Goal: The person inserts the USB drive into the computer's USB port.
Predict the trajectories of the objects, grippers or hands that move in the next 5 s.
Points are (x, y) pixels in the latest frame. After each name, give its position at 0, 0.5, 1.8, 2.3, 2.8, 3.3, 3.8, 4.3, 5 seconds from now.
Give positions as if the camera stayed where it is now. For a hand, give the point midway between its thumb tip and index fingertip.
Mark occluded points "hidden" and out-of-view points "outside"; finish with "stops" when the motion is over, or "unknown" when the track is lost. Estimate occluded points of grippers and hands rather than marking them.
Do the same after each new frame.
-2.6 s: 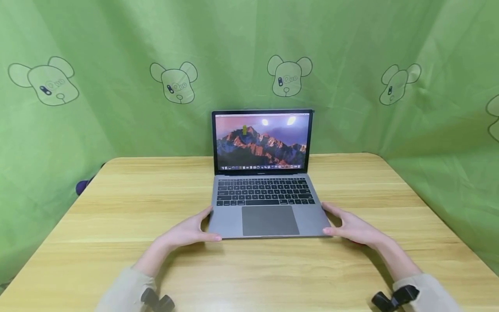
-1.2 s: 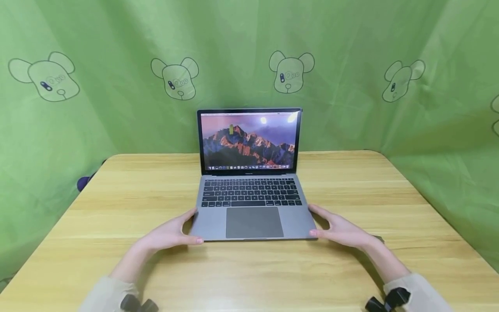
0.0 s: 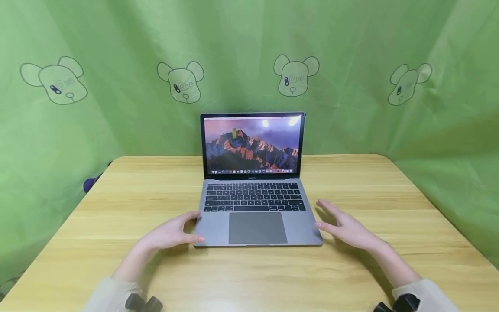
red USB flash drive: (377, 244) (377, 244) (369, 239) (362, 230) (354, 220) (349, 213) (340, 205) (335, 194) (324, 192)
left hand: (215, 223) (220, 227) (221, 231) stops
right hand: (329, 210) (352, 204) (375, 239) (369, 231) (361, 222) (356, 212) (351, 207) (345, 195) (335, 192)

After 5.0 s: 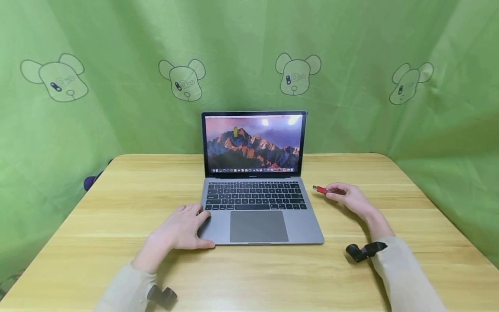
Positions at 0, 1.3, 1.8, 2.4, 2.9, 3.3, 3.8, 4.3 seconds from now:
red USB flash drive: (325, 191) (318, 190) (318, 190) (316, 191) stops
right hand: (336, 191) (330, 190) (329, 189) (327, 188) stops

